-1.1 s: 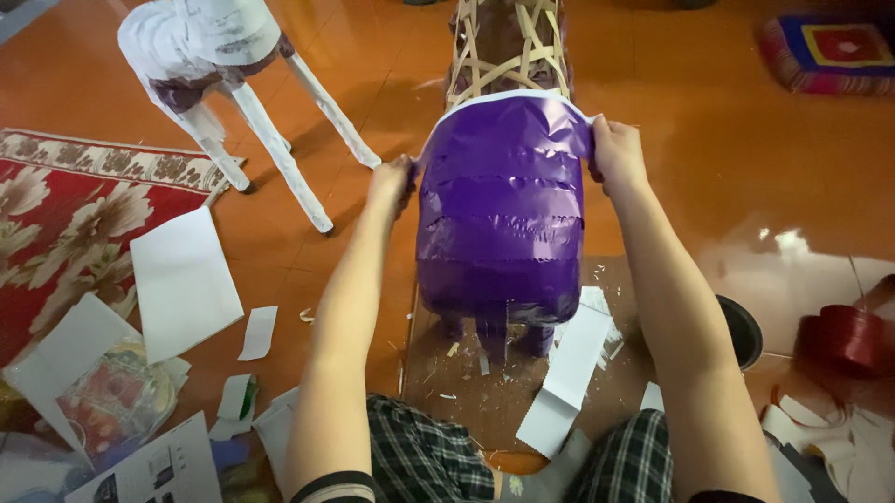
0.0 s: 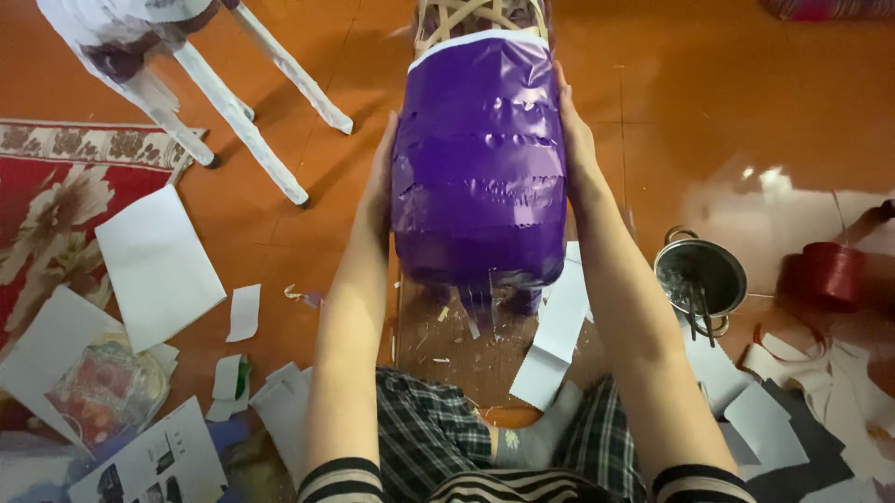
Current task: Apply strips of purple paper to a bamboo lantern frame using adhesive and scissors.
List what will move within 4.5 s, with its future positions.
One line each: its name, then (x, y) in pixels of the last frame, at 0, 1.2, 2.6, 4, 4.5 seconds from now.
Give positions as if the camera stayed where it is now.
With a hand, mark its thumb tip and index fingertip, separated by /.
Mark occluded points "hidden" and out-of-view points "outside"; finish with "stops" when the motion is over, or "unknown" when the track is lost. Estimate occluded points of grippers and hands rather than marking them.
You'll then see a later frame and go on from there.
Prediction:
long white paper strip: (552, 335) (552, 335) (543, 317) (561, 299) (565, 273)
wooden glue stick applicator: (698, 305) (669, 265) (593, 312) (589, 360) (574, 337)
left hand: (390, 111)/(422, 110) (525, 348)/(506, 331) (532, 351)/(533, 345) (544, 285)/(553, 288) (546, 268)/(564, 266)
right hand: (566, 84)/(555, 65) (668, 297)/(679, 291) (604, 341)/(602, 322) (596, 406)/(600, 368) (616, 402)/(615, 364)

